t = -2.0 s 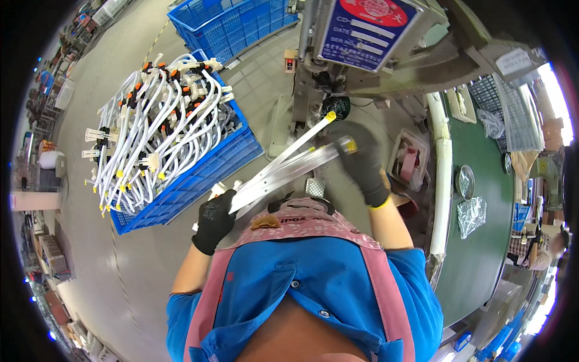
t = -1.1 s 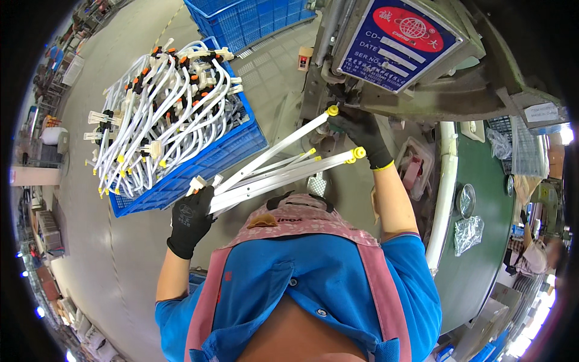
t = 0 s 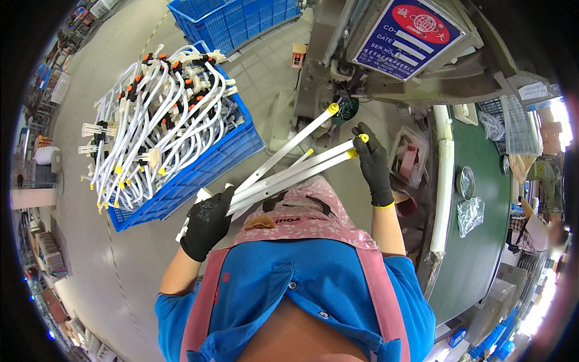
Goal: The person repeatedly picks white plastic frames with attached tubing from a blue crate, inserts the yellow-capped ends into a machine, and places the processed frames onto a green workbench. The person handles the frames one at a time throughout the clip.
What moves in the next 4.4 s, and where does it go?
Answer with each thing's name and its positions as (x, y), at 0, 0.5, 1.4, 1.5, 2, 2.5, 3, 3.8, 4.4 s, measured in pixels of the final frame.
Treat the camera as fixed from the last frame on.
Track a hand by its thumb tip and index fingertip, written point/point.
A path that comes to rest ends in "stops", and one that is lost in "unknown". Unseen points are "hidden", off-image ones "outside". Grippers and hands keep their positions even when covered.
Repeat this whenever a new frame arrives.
bunch of white tube frames with yellow caps: (267, 184) (261, 175) (259, 168) (260, 168) (260, 172) (258, 168) (253, 158) (250, 164) (248, 166)
left hand: (228, 217)/(232, 188) (221, 208)/(224, 183) (227, 198)/(222, 176) (226, 200)/(222, 177) (227, 211)/(228, 181) (227, 210)/(241, 187) (222, 194)/(229, 166) (226, 200)/(232, 173) (221, 201)/(227, 171)
right hand: (357, 141)/(360, 125) (357, 127)/(360, 115) (333, 104)/(336, 98) (333, 103)/(337, 98) (328, 118)/(331, 112) (331, 127)/(333, 117) (337, 101)/(338, 100) (326, 110)/(330, 111) (328, 141)/(331, 135)

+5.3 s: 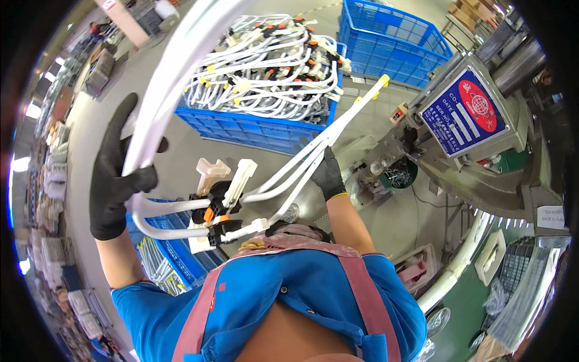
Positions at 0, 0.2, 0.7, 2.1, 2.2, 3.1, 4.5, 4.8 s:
bunch of white tube frames with yellow caps: (222, 210) (202, 231) (269, 212) (306, 173) (308, 168) stops
left hand: (152, 174)/(137, 103) (119, 168)/(115, 126) (214, 191)/(210, 174) (240, 179)/(273, 162) (242, 172)/(275, 158) (251, 174)/(278, 162) stops
right hand: (325, 149)/(313, 138) (318, 162)/(303, 151) (275, 185)/(272, 185) (397, 174)/(403, 168) (398, 169)/(403, 161) (393, 156)/(396, 154) (370, 173)/(378, 172) (373, 172)/(380, 170)

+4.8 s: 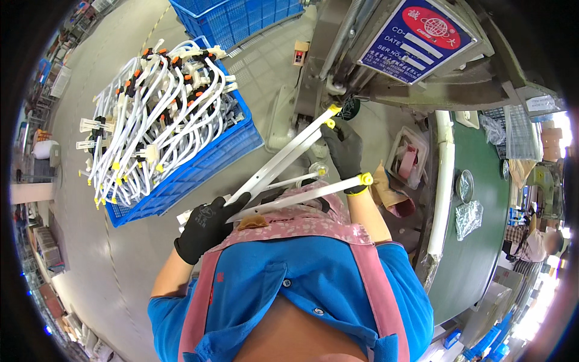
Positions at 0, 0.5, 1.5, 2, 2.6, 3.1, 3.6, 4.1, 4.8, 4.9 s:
bunch of white tube frames with yellow caps: (270, 176) (271, 161) (271, 168) (267, 159) (260, 149) (258, 155) (255, 156) (248, 185) (335, 243) (380, 252)
left hand: (234, 226)/(246, 198) (227, 204)/(250, 171) (232, 203)/(250, 173) (222, 196)/(244, 160) (223, 185)/(236, 153) (227, 193)/(240, 161) (229, 194)/(238, 162) (220, 220)/(233, 190) (341, 263)/(360, 252) (385, 271)/(406, 266)
right hand: (326, 127)/(329, 120) (341, 104)/(344, 98) (366, 152)/(362, 141) (361, 126)/(364, 115) (334, 106)/(336, 105) (331, 112)/(333, 106) (330, 131)/(333, 123) (259, 208)/(247, 178) (350, 273)/(348, 245) (384, 284)/(389, 259)

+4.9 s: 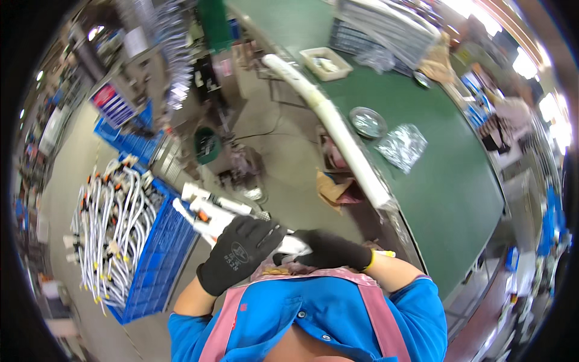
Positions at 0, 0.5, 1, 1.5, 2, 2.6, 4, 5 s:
bunch of white tube frames with yellow caps: (249, 231) (473, 117) (493, 141) (500, 150) (500, 74) (482, 173) (468, 160) (468, 160)
left hand: (265, 247)/(280, 229) (360, 155)/(340, 119) (412, 141)/(416, 139) (424, 148)/(431, 149) (460, 80)/(459, 63) (453, 178)/(465, 175) (296, 267)/(295, 251) (129, 254)/(122, 250)
right hand: (298, 264)/(288, 236) (462, 240)/(465, 228) (480, 240)/(485, 234) (489, 229)/(492, 228) (496, 163)/(507, 163) (429, 250)/(436, 251) (366, 191)/(367, 185) (139, 211)/(143, 215)

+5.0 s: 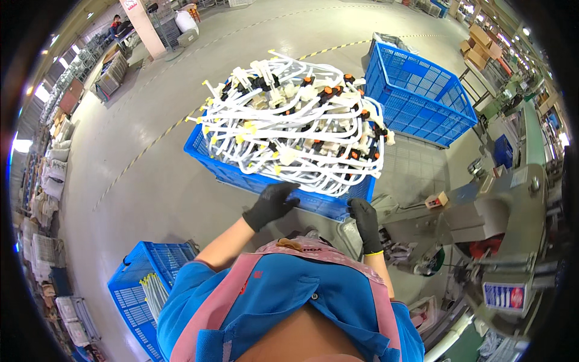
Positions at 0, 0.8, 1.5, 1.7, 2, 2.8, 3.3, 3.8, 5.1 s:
white U-shaped tube frame with black and orange hinge: (362, 122) (388, 122) (416, 74) (402, 89) (392, 91) (420, 155) (408, 216) (380, 238) (310, 311)
white U-shaped tube frame with black and orange hinge: (327, 100) (322, 76) (326, 41) (336, 58) (366, 62) (422, 131) (437, 247) (390, 279) (325, 332)
white U-shaped tube frame with black and orange hinge: hidden hidden (288, 75) (288, 75) (291, 79) (222, 9) outside (85, 236) (324, 315)
left hand: (296, 201)/(296, 186) (306, 139)/(313, 134) (307, 93)/(320, 85) (327, 116)/(337, 76) (271, 110)/(280, 100) (187, 52)/(195, 52) (214, 105)/(212, 67) (188, 284)/(168, 238) (276, 297)/(313, 286)
right hand: (353, 203)/(348, 204) (367, 133)/(361, 126) (354, 93)/(371, 78) (352, 99)/(365, 90) (369, 117)/(364, 103) (407, 196)/(405, 168) (412, 273)/(401, 243) (375, 299)/(368, 262) (322, 335)/(328, 324)

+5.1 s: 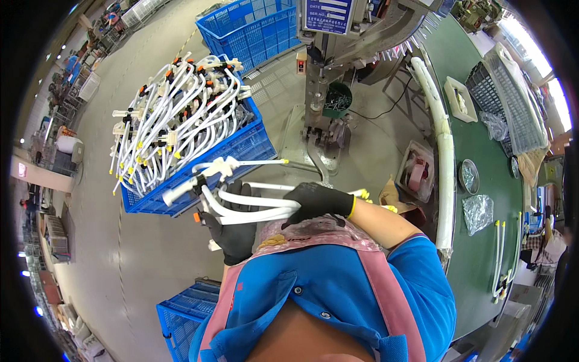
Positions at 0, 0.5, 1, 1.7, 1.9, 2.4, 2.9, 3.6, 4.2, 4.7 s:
white U-shaped tube frame with black and orange hinge: (258, 213) (282, 182) (278, 178) (263, 176) (264, 174) (261, 178) (255, 171) (248, 163) (252, 178) (253, 176)
white U-shaped tube frame with black and orange hinge: (253, 204) (278, 175) (277, 169) (267, 158) (269, 150) (272, 139) (266, 134) (261, 131) (261, 137) (261, 139)
white U-shaped tube frame with black and orange hinge: (240, 192) (270, 158) (266, 151) (261, 138) (262, 130) (261, 111) (257, 106) (254, 107) (259, 118) (256, 117)
left hand: (204, 215)/(228, 186) (254, 194)/(254, 168) (238, 196)/(247, 181) (216, 184)/(221, 166) (214, 181)/(224, 158) (216, 175)/(238, 142) (217, 167)/(233, 137) (208, 151)/(225, 134) (212, 166)/(232, 145) (212, 167)/(231, 143)
right hand: (291, 226)/(288, 213) (272, 196)/(268, 181) (245, 184)/(243, 182) (332, 132)/(333, 119) (326, 120)/(326, 111) (330, 99)/(329, 91) (324, 94)/(325, 92) (321, 100)/(326, 99) (314, 113)/(319, 107) (321, 119)/(320, 109)

